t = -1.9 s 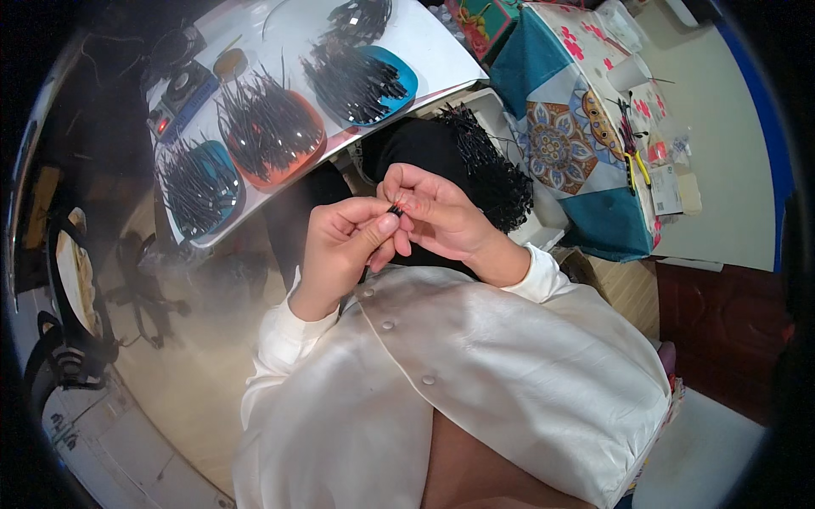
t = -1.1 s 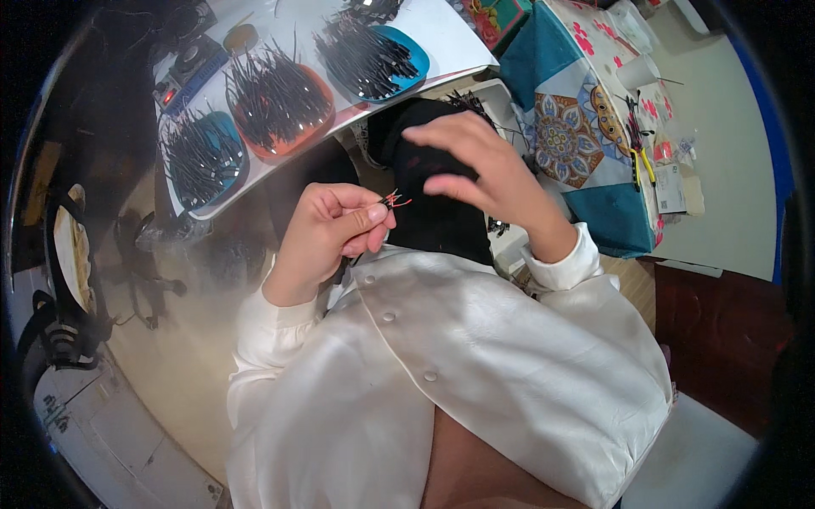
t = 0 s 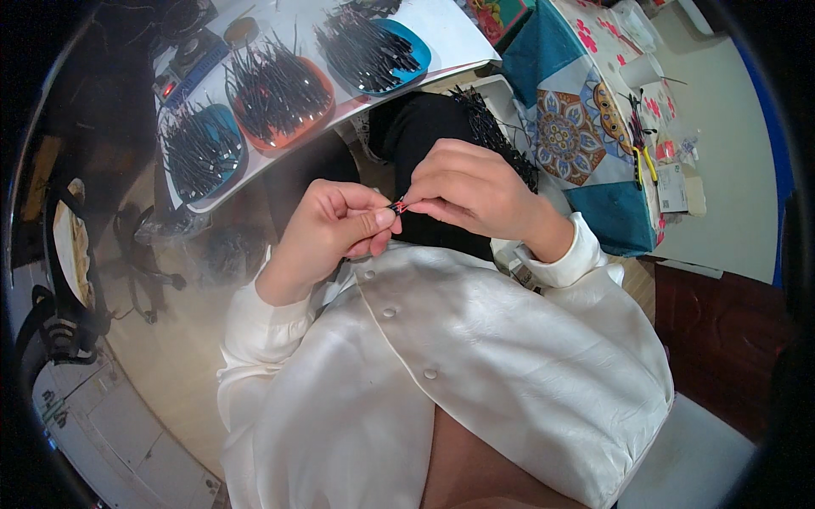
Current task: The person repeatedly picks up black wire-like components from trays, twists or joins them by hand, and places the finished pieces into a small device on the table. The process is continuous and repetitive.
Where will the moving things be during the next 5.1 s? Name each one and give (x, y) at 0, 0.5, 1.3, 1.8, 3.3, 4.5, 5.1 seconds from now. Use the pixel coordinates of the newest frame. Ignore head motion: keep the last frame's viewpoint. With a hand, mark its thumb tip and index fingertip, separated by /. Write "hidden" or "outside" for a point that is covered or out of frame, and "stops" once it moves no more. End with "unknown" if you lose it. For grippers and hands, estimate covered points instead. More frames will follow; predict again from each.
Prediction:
black multi-lead cable bundle: (393, 209) (395, 205) (394, 210) (385, 219) (376, 219) (382, 227) (231, 130)
left hand: (393, 212)/(398, 228) (381, 217)/(393, 193) (387, 222)/(391, 208) (375, 218)/(388, 213) (356, 214)/(372, 211) (367, 227)/(381, 222) (209, 26)/(207, 25)
right hand: (417, 211)/(416, 196) (414, 192)/(405, 206) (417, 204)/(408, 213) (407, 215)/(409, 207) (412, 217)/(401, 196) (395, 223)/(397, 212) (377, 153)/(360, 138)

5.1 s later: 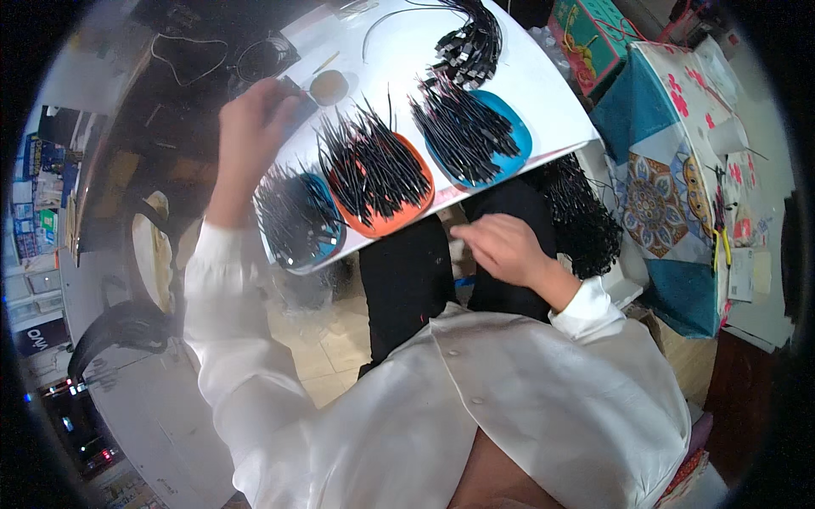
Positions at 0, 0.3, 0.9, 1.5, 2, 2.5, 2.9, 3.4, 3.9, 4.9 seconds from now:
black multi-lead cable bundle: (328, 204) (293, 167) (292, 159) (256, 116) (278, 143) (329, 202) (415, 299) (509, 376) (516, 379) (521, 363)
left hand: (292, 95)/(290, 91) (316, 79)/(313, 76) (324, 83)/(323, 78) (260, 114)/(257, 112) (259, 110)/(255, 110) (255, 110)/(257, 107) (392, 300)/(404, 281) (502, 378)/(505, 372) (509, 380)/(513, 376) (495, 365)/(515, 369)
right hand: (473, 244)/(458, 231) (473, 247)/(457, 231) (473, 251)/(457, 238) (468, 253)/(458, 240) (468, 253)/(460, 240) (470, 251)/(463, 241) (488, 263)/(479, 251) (542, 377)/(543, 362) (537, 376)/(536, 366) (544, 358)/(544, 350)

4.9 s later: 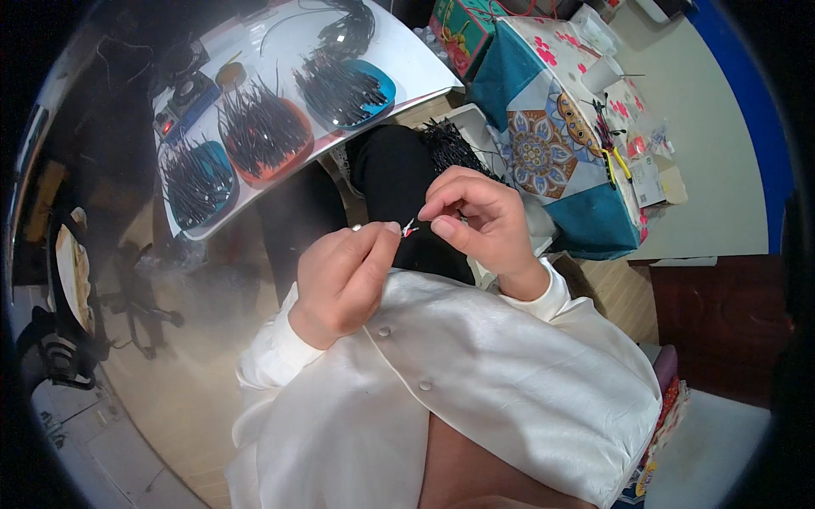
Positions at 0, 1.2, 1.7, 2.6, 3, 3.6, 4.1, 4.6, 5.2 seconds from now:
black multi-lead cable bundle: (405, 232) (393, 220) (401, 220) (622, 158) (526, 121) (449, 153) hidden hidden hidden
short black cable with silver plug: hidden hidden hidden hidden hidden hidden hidden (141, 188) (223, 194)
left hand: (383, 249)/(396, 228) (389, 233)/(389, 216) (394, 229)/(395, 215) (345, 200)/(346, 182) (308, 235)/(313, 229) (208, 220)/(212, 217) (191, 172)/(187, 182) (135, 178)/(140, 173) (208, 174)/(218, 170)
right hand: (430, 225)/(426, 215) (419, 233)/(424, 212) (420, 219)/(426, 207) (594, 167)/(578, 171) (524, 139)/(532, 144) (452, 158)/(459, 158) (404, 119)/(401, 114) (288, 117)/(293, 118) (257, 136)/(266, 135)

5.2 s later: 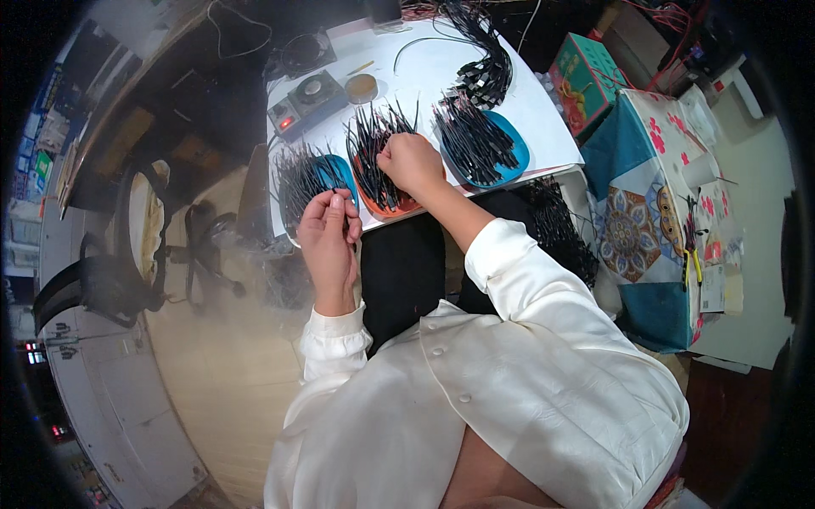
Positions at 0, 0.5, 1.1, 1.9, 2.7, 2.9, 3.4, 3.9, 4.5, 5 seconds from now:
short black cable with silver plug: (346, 219) (340, 226) (378, 225) (448, 251) (476, 313) (478, 332) (456, 333) (463, 351) (469, 303) (419, 220)
short black connector cable: hidden (367, 172) (418, 214) (452, 247) (479, 313) (481, 332) (459, 333) (465, 351) (470, 303) (420, 221)
left hand: (335, 195)/(345, 193) (327, 203)/(337, 199) (360, 191)/(373, 187) (444, 251)/(457, 246) (467, 318)/(480, 319) (463, 330)/(477, 338) (442, 334)/(461, 327) (452, 349)/(464, 359) (463, 305)/(470, 291) (418, 198)/(429, 195)
right hand: (382, 160)/(390, 161) (359, 160)/(377, 158) (425, 227)/(435, 229) (458, 243)/(456, 230) (493, 311)/(488, 298) (501, 324)/(492, 314) (482, 334)/(479, 325) (480, 344)/(472, 335) (471, 291)/(447, 282) (478, 141)/(488, 136)

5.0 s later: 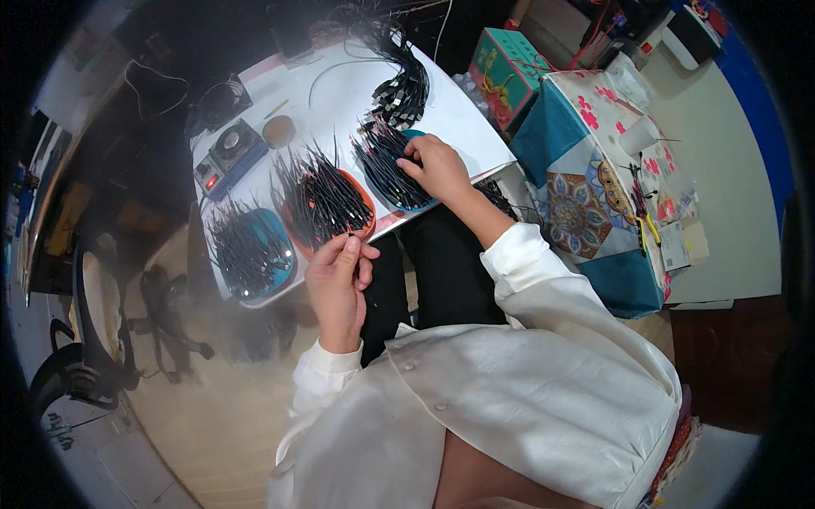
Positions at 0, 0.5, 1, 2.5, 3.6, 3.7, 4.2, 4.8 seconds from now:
short black cable with silver plug: (355, 261) (361, 235) (389, 251) (414, 260) (374, 247) (383, 227) (386, 280) (411, 291)
short black connector cable: (357, 261) (364, 235) (391, 251) (416, 261) (376, 247) (386, 227) (389, 280) (414, 291)
short black connector cable: (409, 163) (402, 209) (395, 241) (418, 262) (378, 248) (388, 230) (390, 281) (415, 293)
long black USB cable: hidden hidden hidden hidden (435, 187) (410, 232) (394, 250) (423, 260)
left hand: (350, 240)/(360, 233) (348, 210)/(358, 198) (380, 238)/(387, 222) (411, 265)/(420, 259) (362, 216)/(377, 210) (371, 191)/(387, 190) (374, 245)/(384, 243) (403, 291)/(417, 293)
right hand: (403, 162)/(413, 154) (396, 187)/(399, 183) (415, 232)/(410, 217) (415, 240)/(407, 242) (411, 159)/(425, 174) (405, 270)/(420, 268) (397, 333)/(407, 326) (445, 235)/(433, 240)

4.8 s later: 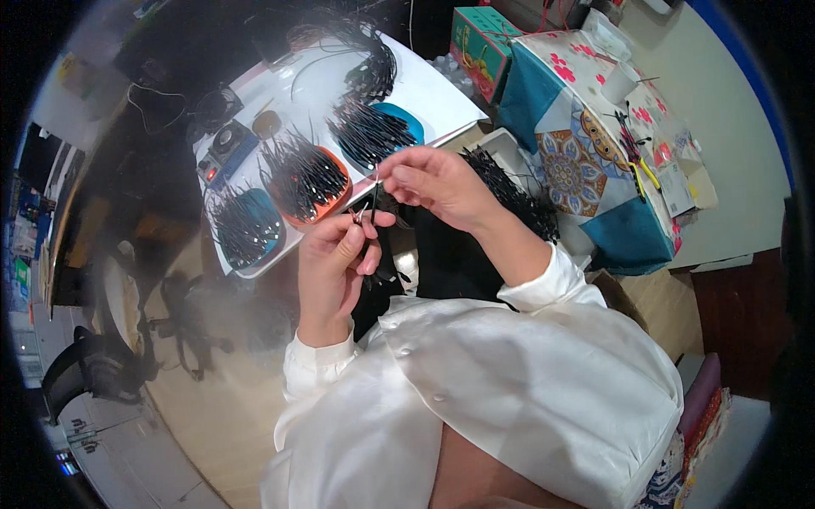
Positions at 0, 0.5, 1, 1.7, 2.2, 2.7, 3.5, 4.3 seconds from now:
short black cable with silver plug: (362, 225) (373, 206) (379, 215) (384, 212) (373, 203) (389, 220) (396, 226) (403, 233)
short black connector cable: (364, 225) (374, 206) (381, 215) (386, 212) (376, 202) (391, 220) (397, 226) (404, 233)
short black connector cable: (365, 227) (375, 206) (383, 215) (387, 212) (378, 202) (392, 221) (399, 227) (406, 234)
long black USB cable: (376, 200) (376, 204) (385, 215) (392, 210) (380, 202) (395, 221) (401, 226) (408, 234)
left hand: (352, 224)/(369, 228) (373, 214)/(381, 201) (373, 214)/(389, 229) (385, 219)/(392, 211) (373, 211)/(378, 203) (384, 224)/(400, 223) (393, 234)/(403, 223) (397, 236)/(411, 235)
right hand: (398, 178)/(390, 185) (381, 203)/(387, 204) (398, 207)/(391, 201) (403, 204)/(402, 201) (384, 212)/(396, 207) (400, 203)/(389, 206) (406, 219)/(400, 208) (411, 214)/(405, 212)

